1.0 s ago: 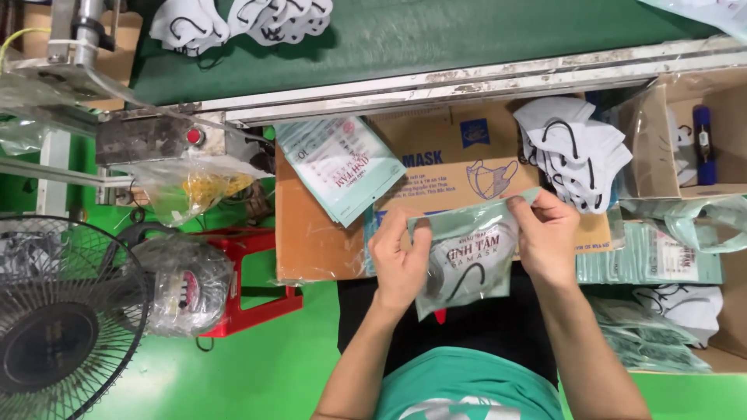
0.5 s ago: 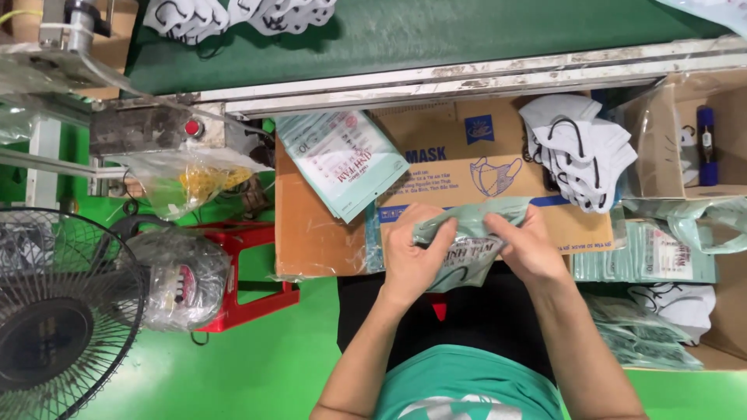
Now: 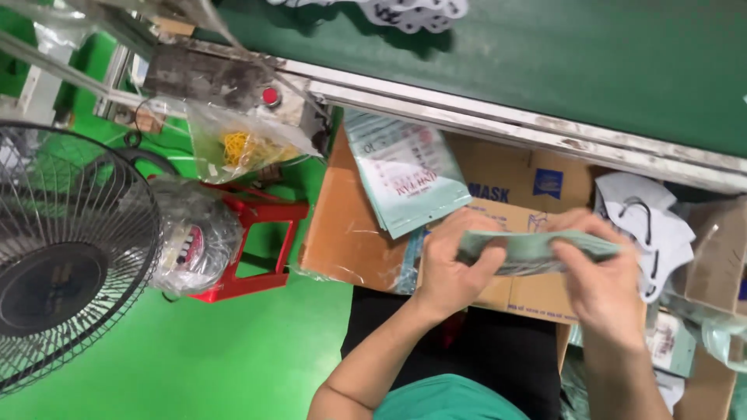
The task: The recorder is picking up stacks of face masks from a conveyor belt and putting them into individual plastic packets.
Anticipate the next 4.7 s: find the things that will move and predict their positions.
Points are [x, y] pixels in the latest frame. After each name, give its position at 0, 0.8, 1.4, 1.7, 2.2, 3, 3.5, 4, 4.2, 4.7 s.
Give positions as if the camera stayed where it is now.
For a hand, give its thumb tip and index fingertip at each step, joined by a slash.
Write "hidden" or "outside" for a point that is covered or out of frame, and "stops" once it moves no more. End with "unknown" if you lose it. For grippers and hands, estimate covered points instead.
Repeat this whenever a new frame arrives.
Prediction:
green plastic mask packet: [531, 251] outside stops
stack of white face masks: [411, 13] [385, 72] [522, 235] [521, 231] [449, 225] [512, 190] [464, 191] [487, 236] [498, 260] [483, 279]
green plastic mask packet: [409, 170] [409, 170] [409, 170] [409, 170] [401, 172] [516, 181] [456, 189] [486, 245] [492, 249] [479, 264]
left hand: [501, 246]/[498, 232] [411, 174]/[384, 122] [505, 267]/[498, 206] [481, 244]/[478, 209] [429, 214]/[435, 202] [487, 238]/[475, 211] [469, 245]/[463, 233] [482, 248]/[489, 226] [466, 240]/[468, 224] [435, 227]/[434, 223]
right hand: [574, 243]/[578, 246] [446, 80]/[433, 67] [502, 266]/[559, 204] [535, 234]/[540, 216] [464, 212]/[468, 196] [528, 235]/[538, 221] [502, 238]/[501, 222] [518, 269]/[527, 256] [579, 266]/[605, 250] [568, 257]/[572, 254]

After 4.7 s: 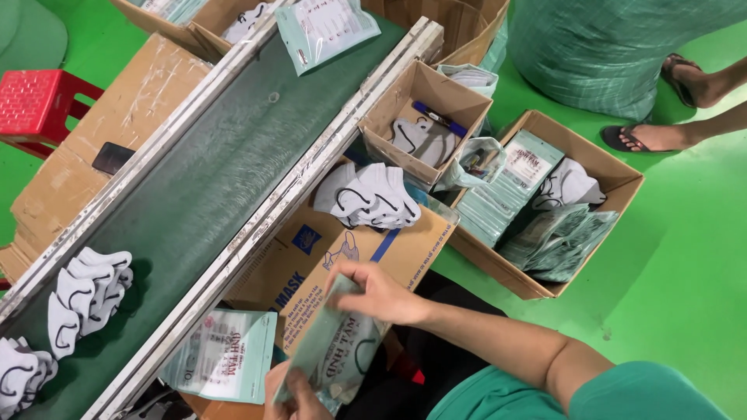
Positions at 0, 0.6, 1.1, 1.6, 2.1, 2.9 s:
stack of white face masks: [348, 352] hidden hidden [309, 122] [309, 122] hidden
green plastic mask packet: [336, 348] [358, 182] [332, 153] [308, 126] [308, 126] hidden
stack of white face masks: [89, 296] [89, 296] [67, 325] [310, 305] [339, 308] [296, 350]
green plastic mask packet: [226, 355] [226, 355] [226, 355] [226, 355] [226, 355] [224, 381]
left hand: [292, 368]/[294, 361] [298, 355]/[251, 345] [263, 400]/[233, 393] [333, 328]/[287, 319] [359, 319]/[288, 309] [272, 361]/[266, 354]
right hand: [332, 302]/[333, 296] [315, 221]/[314, 214] [122, 303]/[81, 324] [338, 315]/[282, 263] [360, 320]/[323, 259] [300, 325]/[290, 315]

